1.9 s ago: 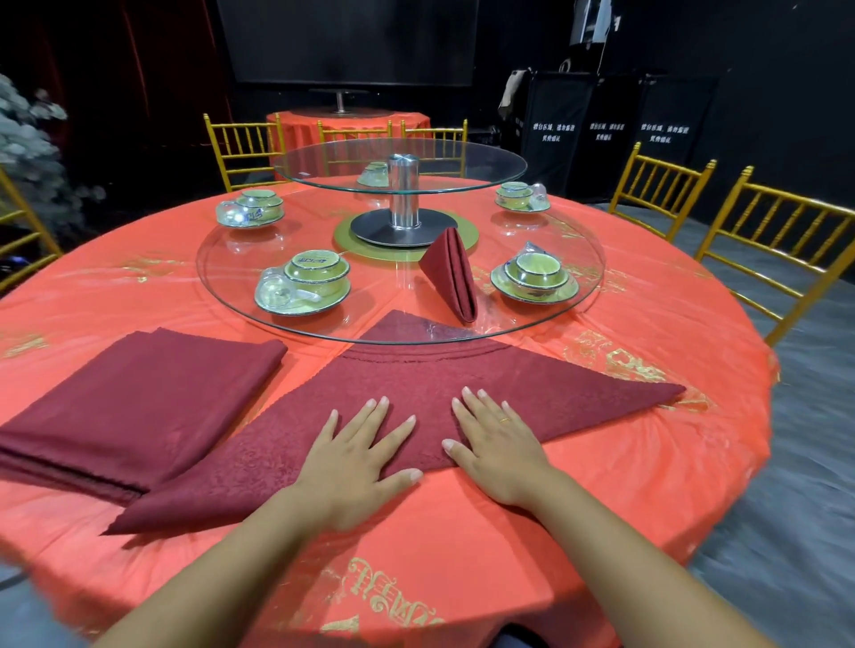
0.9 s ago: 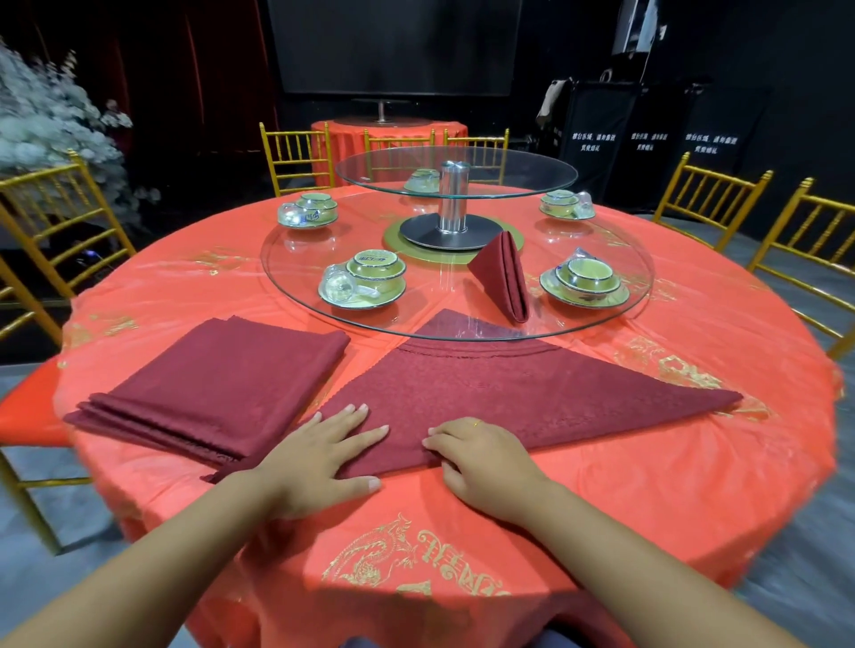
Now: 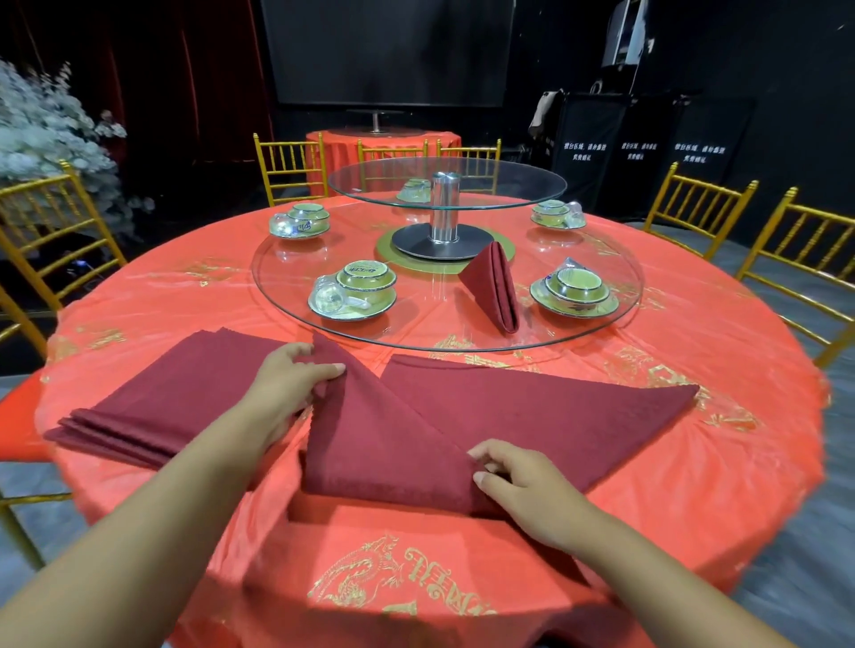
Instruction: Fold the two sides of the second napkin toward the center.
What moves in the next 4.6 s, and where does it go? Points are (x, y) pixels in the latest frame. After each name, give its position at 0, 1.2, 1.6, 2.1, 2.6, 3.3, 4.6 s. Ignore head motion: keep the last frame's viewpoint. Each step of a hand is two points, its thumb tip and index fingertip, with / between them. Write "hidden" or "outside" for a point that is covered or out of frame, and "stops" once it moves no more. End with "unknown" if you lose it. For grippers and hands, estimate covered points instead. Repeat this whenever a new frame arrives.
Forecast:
burgundy cloth napkin: (461, 428) (492, 424) (485, 421) (488, 424) (492, 422) (493, 421) (492, 433)
left hand: (343, 370)/(334, 354) (401, 388)/(392, 366) (441, 457)/(435, 407) (388, 420)/(376, 388) (457, 411)/(441, 384) (449, 395)/(423, 360) (486, 455)/(447, 396)
right hand: (475, 473)/(462, 470) (488, 490)/(469, 454) (470, 514)/(468, 441) (481, 525)/(472, 446) (476, 513)/(479, 465) (476, 523)/(487, 483) (673, 399)/(689, 395)

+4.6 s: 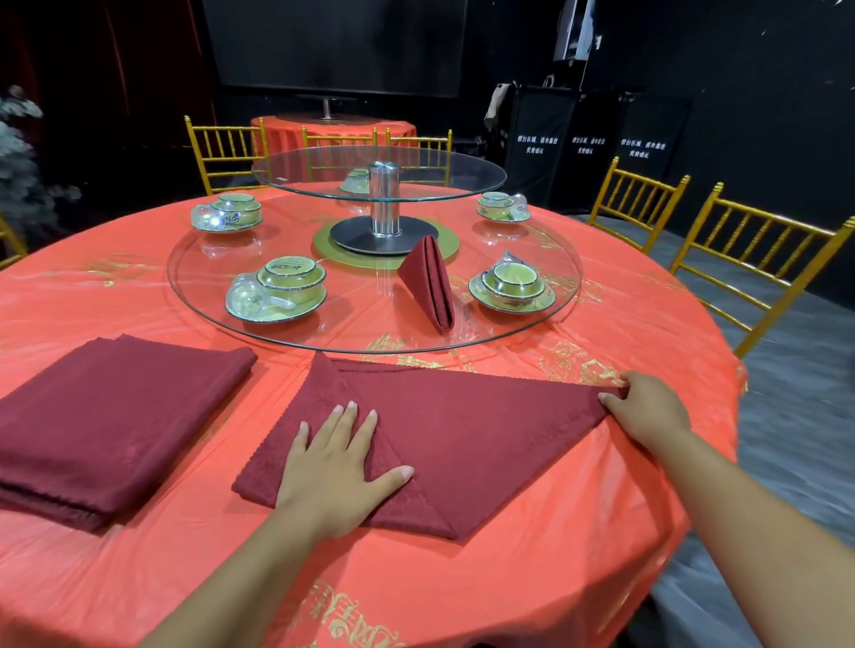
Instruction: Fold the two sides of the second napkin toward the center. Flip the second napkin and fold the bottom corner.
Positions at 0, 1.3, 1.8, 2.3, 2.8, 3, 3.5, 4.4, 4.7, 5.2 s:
burgundy cloth napkin: (421, 438) (379, 447) (376, 441) (379, 441) (370, 458) (369, 454) (364, 451) (369, 473) stops
left hand: (406, 466)/(372, 402) (407, 465)/(376, 395) (407, 466)/(390, 405) (403, 473)/(392, 414) (376, 488)/(370, 419) (374, 475)/(371, 415) (430, 532)/(407, 438) (416, 578)/(404, 467) (412, 562)/(403, 465) (411, 551)/(407, 465)
right hand: (602, 394)/(618, 389) (378, 369)/(355, 362) (413, 391)/(398, 376) (466, 472)/(440, 463) (417, 543)/(392, 485) (402, 549)/(388, 472) (399, 552)/(396, 463) (477, 433)/(470, 425) (418, 434)/(404, 402) (396, 388)/(394, 372)

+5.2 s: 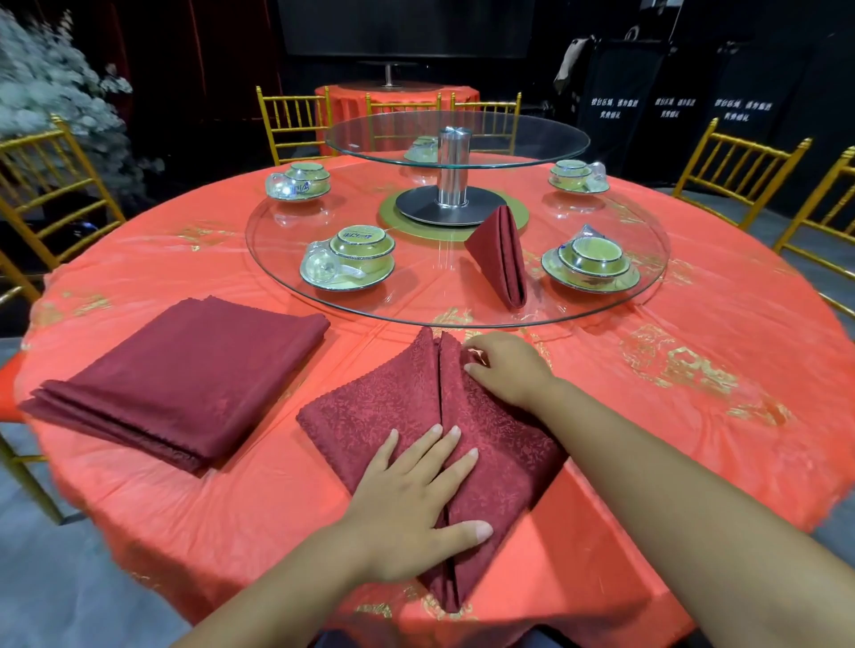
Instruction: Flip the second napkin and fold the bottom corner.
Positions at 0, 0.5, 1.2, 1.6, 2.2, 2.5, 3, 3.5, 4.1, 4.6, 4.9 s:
burgundy cloth napkin: (438, 448) (443, 450) (446, 461) (462, 304) (450, 454) (456, 429) stops
left hand: (486, 529)/(479, 442) (386, 394)/(370, 369) (402, 392)/(392, 396) (407, 234)/(408, 248) (362, 465)/(393, 467) (393, 431)/(385, 437) (407, 417)/(400, 378) (477, 414)/(467, 362) (478, 422)/(466, 366) (489, 451)/(465, 367) (490, 466)/(463, 368)
right hand: (466, 364)/(463, 347) (499, 398)/(536, 392) (503, 399)/(525, 409) (528, 265)/(550, 284) (541, 471)/(513, 464) (533, 422)/(551, 442) (527, 409)/(545, 425) (525, 403)/(543, 417) (522, 399)/(541, 410) (520, 403)/(535, 397) (485, 439)/(486, 390)

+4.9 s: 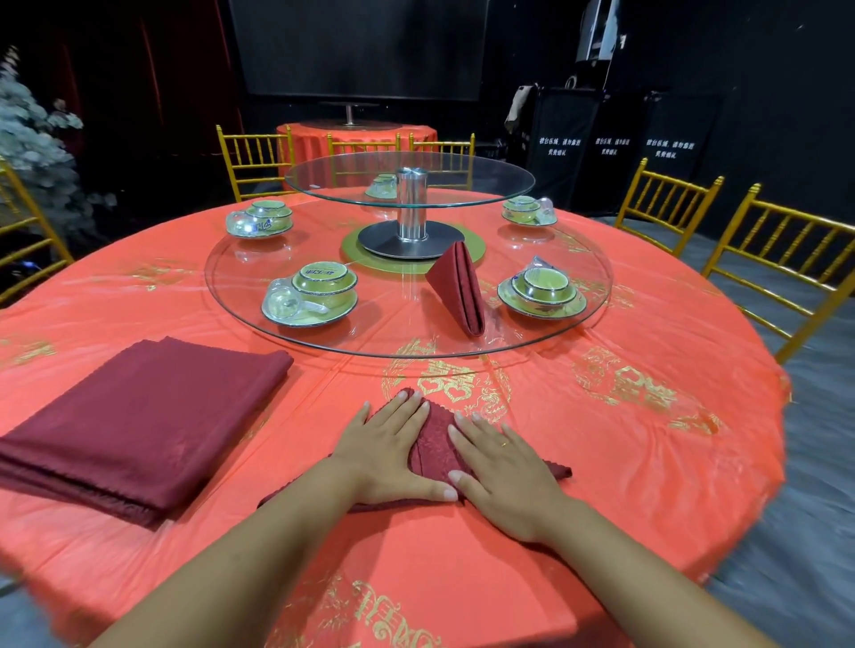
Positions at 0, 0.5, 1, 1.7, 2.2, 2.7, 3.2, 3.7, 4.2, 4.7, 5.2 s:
burgundy cloth napkin: (425, 457) (427, 459) (422, 456) (412, 459) (409, 456) (440, 475) (447, 475) (421, 479) (423, 478) (421, 477) (414, 433)
left hand: (454, 494)/(427, 397) (453, 494)/(428, 397) (452, 498)/(426, 396) (412, 503)/(399, 429) (328, 481)/(322, 469) (426, 570)/(435, 550) (406, 440)/(410, 413) (374, 482)/(366, 457) (386, 495)/(397, 447) (346, 481)/(348, 487) (352, 486)/(340, 481)
right hand: (450, 467)/(449, 418) (500, 482)/(510, 420) (414, 446)/(441, 394) (412, 449)/(439, 396) (411, 448)/(436, 398) (433, 440)/(427, 413) (430, 445)/(426, 417) (435, 498)/(429, 434) (435, 499)/(428, 438) (483, 478)/(456, 459) (455, 427)/(466, 448)

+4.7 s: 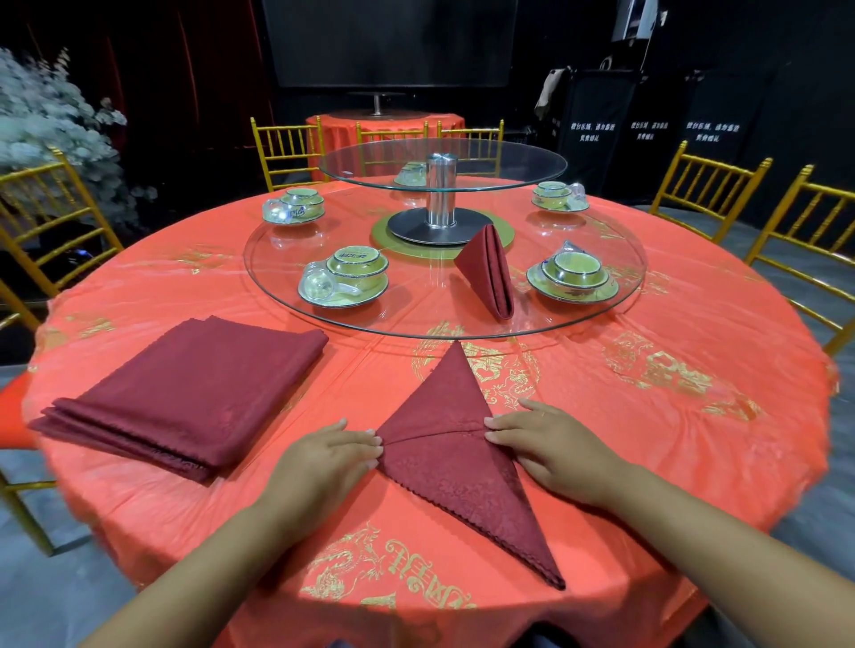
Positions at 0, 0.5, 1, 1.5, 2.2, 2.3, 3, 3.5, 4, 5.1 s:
burgundy cloth napkin: (452, 449) (445, 407) (447, 414) (450, 413) (455, 413) (455, 413) (456, 412) (454, 413) stops
left hand: (382, 447)/(381, 456) (387, 454)/(375, 450) (376, 424)/(377, 408) (388, 414)/(404, 391) (470, 462)/(457, 402) (471, 463)/(459, 402) (471, 465)/(462, 405) (471, 465)/(460, 404) (456, 383)/(457, 391) (403, 433)/(418, 398)
right hand: (512, 453)/(486, 434) (485, 403)/(496, 424) (488, 409)/(506, 427) (484, 413)/(480, 374) (485, 430)/(460, 407) (483, 424)/(465, 392) (460, 381)/(462, 347) (463, 390)/(472, 351) (470, 410)/(473, 372) (468, 410)/(473, 373)

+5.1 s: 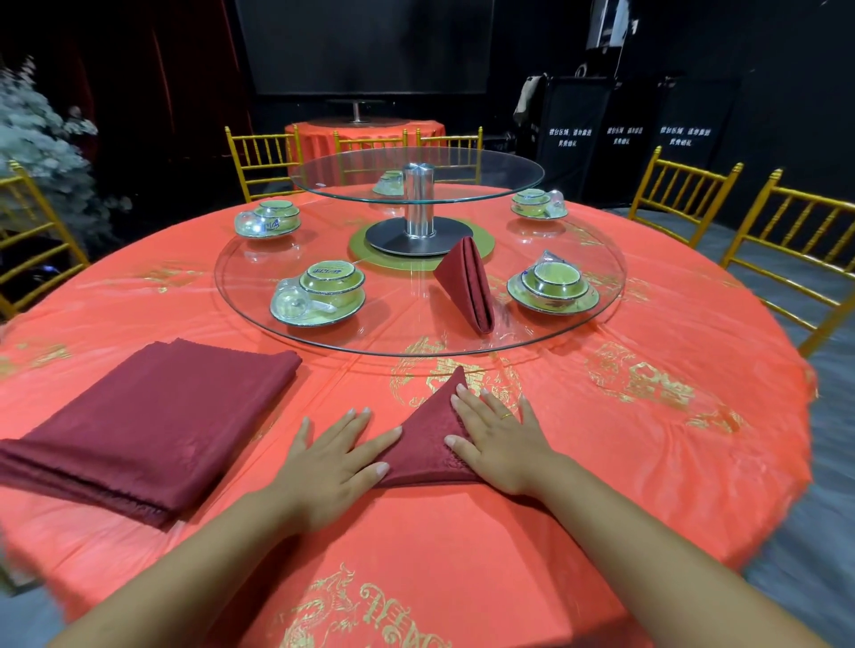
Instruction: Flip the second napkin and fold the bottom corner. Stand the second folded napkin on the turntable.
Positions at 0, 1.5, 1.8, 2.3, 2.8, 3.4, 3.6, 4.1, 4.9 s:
burgundy cloth napkin: (430, 441) (435, 438) (436, 447) (461, 448) (441, 458) (426, 464) (426, 464) (425, 464) (429, 458)
left hand: (380, 460)/(396, 422) (388, 454)/(400, 421) (415, 478)/(409, 457) (447, 471)/(438, 461) (423, 453)/(399, 458) (430, 424)/(424, 421) (430, 429)/(422, 425) (394, 458)/(395, 448) (358, 490)/(369, 467)
right hand: (447, 433)/(453, 392) (468, 440)/(489, 443) (474, 433)/(495, 442) (452, 397)/(457, 369) (425, 430)/(419, 403) (439, 413)/(431, 414) (441, 412)/(435, 421) (442, 414)/(433, 421) (455, 407)/(448, 403)

